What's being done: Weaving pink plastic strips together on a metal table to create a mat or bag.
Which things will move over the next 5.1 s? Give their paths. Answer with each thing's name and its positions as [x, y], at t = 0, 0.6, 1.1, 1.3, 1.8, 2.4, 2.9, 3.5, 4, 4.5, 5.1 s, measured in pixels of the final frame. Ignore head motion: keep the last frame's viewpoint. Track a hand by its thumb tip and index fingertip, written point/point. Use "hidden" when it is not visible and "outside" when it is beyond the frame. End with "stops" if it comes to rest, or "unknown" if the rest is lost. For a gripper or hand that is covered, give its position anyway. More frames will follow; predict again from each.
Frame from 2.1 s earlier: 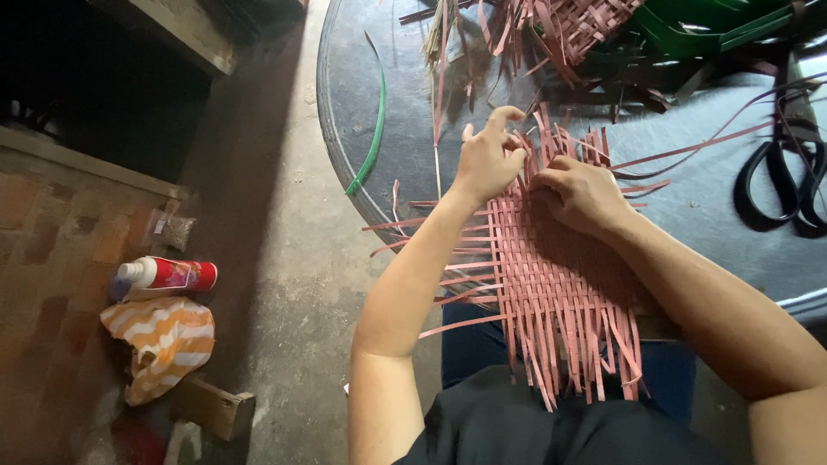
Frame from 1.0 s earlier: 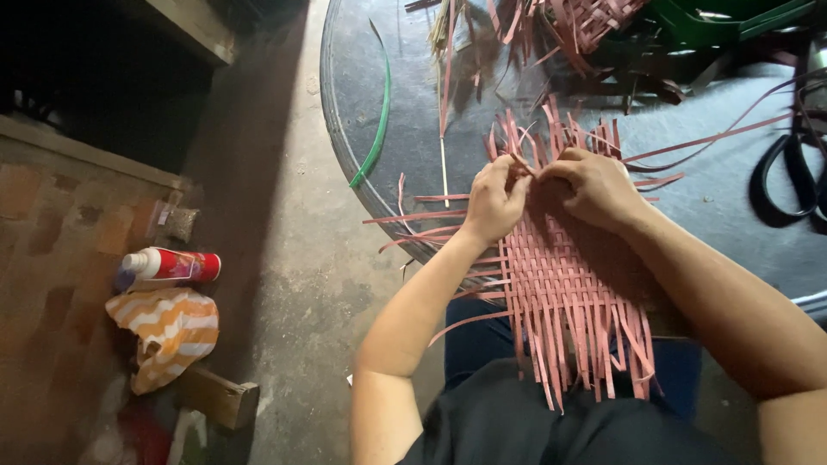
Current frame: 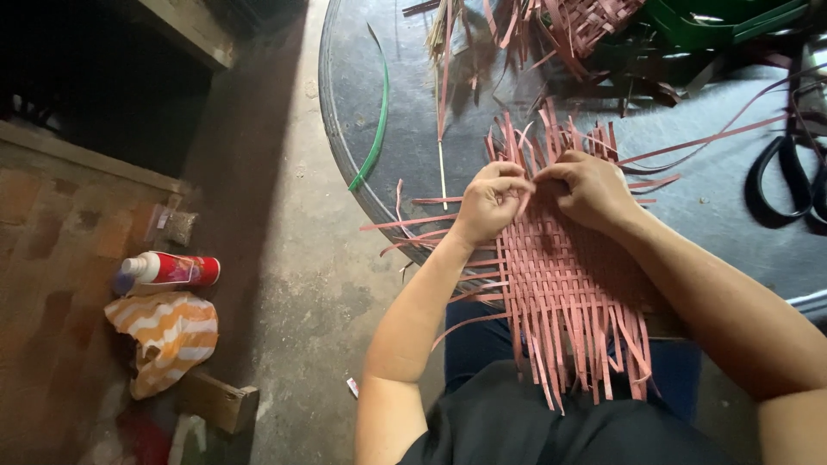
left hand: [512, 196]/[532, 192] [527, 184]/[524, 184] [522, 186]/[520, 192] [522, 189]/[518, 194] [522, 186]/[517, 192] [520, 185]/[514, 198] [517, 188]/[511, 200] [519, 192]/[515, 196] [519, 168]/[520, 156] [511, 146]/[507, 148] [523, 151]/[520, 153]
right hand: [548, 186]/[537, 182] [570, 185]/[548, 169] [660, 162]/[636, 164] [653, 161]/[633, 164] [636, 166]/[632, 169] [633, 171]/[622, 174] [653, 172]/[633, 176] [537, 195]/[529, 185] [539, 188]/[532, 187] stops

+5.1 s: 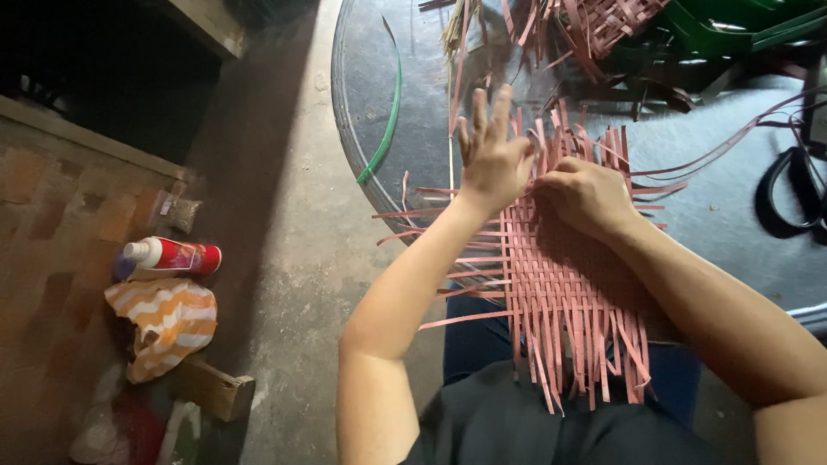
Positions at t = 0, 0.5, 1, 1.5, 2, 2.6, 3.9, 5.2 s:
left hand: [532, 150]/[529, 152] [526, 173]/[523, 159] [516, 199]/[527, 197] [516, 202]/[512, 203] [509, 175]/[526, 163] [521, 170]/[517, 173] [520, 191]/[521, 183] [514, 188]/[503, 187]
right hand: [543, 187]/[539, 187] [548, 189]/[540, 185] [546, 188]/[542, 185] [546, 187]/[543, 185] [549, 187]/[544, 182] [539, 187]/[540, 180] [547, 188]/[541, 183] [526, 192]/[521, 183]

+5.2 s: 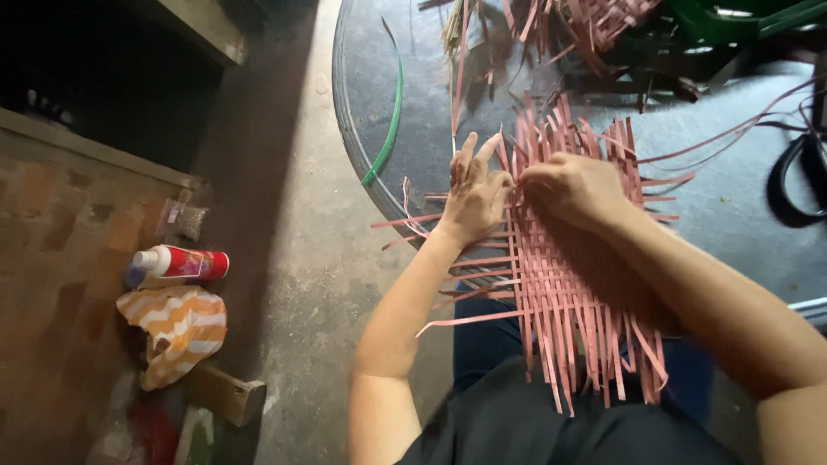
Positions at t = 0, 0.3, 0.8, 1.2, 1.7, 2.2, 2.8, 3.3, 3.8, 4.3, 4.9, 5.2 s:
left hand: [516, 185]/[505, 186] [516, 175]/[521, 171] [518, 164]/[517, 159] [519, 176]/[513, 167] [511, 201]/[511, 189] [512, 201]/[511, 189] [506, 175]/[513, 169] [505, 165]/[500, 166] [515, 167]/[511, 165] [505, 186]/[506, 183] [508, 197]/[506, 190] [508, 193]/[510, 177]
right hand: [528, 190]/[523, 180] [533, 184]/[528, 179] [532, 183]/[528, 178] [537, 183]/[528, 176] [534, 183]/[529, 176] [537, 181]/[530, 175] [533, 182]/[530, 177] [534, 180]/[531, 175] [535, 181]/[530, 176] [540, 182]/[533, 175] [537, 181]/[532, 175] [559, 191]/[538, 172]

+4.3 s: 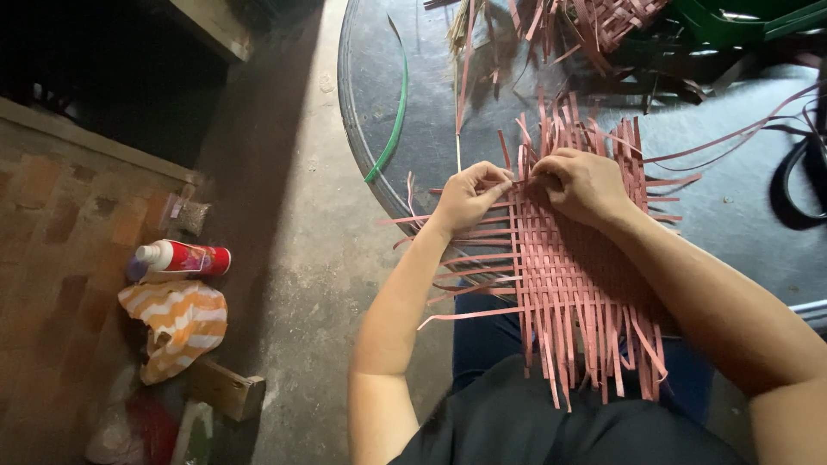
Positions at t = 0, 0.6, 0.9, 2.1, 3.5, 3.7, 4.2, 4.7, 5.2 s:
pink plastic weaving strip: [631, 163] [629, 161] [635, 161] [635, 163] [631, 162] [623, 164] [608, 169] [611, 169] [602, 169]
left hand: [507, 184]/[508, 181] [510, 195]/[508, 188] [509, 191]/[512, 176] [506, 185]/[511, 178] [520, 196]/[507, 179] stops
right hand: [541, 180]/[535, 174] [538, 180]/[533, 173] [560, 190]/[540, 171] [680, 153]/[687, 159] [676, 153]/[670, 157] [653, 156]/[652, 159] [660, 161]/[662, 170] [691, 162]/[682, 169] [665, 151]/[667, 157]

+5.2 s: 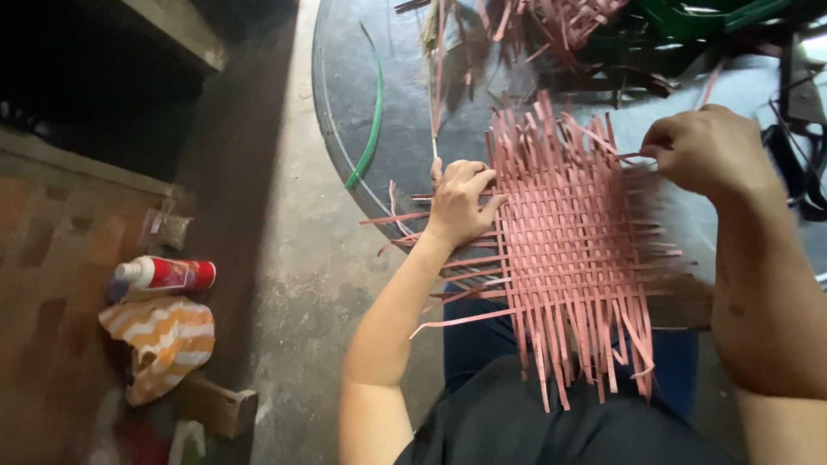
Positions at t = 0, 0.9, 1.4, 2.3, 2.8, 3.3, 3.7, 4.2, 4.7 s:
pink plastic weaving strip: [584, 167] [579, 172] [574, 172] [564, 177] stops
long curved pink plastic strip: hidden hidden hidden [687, 165] [728, 206] [665, 244] [715, 203] [719, 186] [725, 166]
right hand: [644, 146]/[646, 151] [654, 156]/[653, 162] [643, 158]/[642, 164] [745, 80]/[781, 34] [699, 214]/outside [616, 153]/[618, 160] [698, 97]/[702, 98] unknown

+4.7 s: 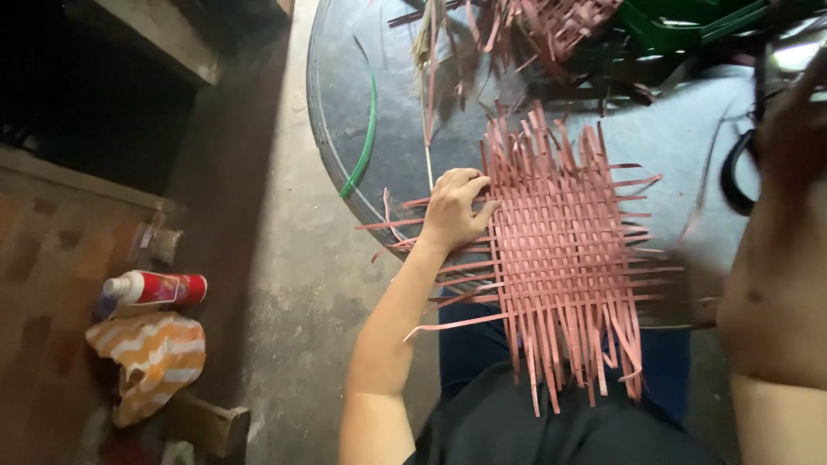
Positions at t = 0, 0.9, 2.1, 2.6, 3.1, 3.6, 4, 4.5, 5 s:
long curved pink plastic strip: [707, 168] [697, 135] stops
left hand: [497, 203]/[488, 182] [505, 206]/[486, 180] [510, 203]/[493, 186] [510, 204]/[494, 190] [509, 204]/[495, 189] [517, 195]/[515, 184] [515, 204]/[509, 193] [517, 205]/[516, 193] [519, 198]/[518, 186]
right hand: [791, 54]/[800, 59] [623, 167]/[616, 169] [523, 201]/[531, 181] [524, 203]/[529, 186] [528, 204]/[531, 185] [530, 202]/[550, 181] [532, 205]/[548, 184] [534, 201]/[545, 185] [540, 207]/[563, 179]

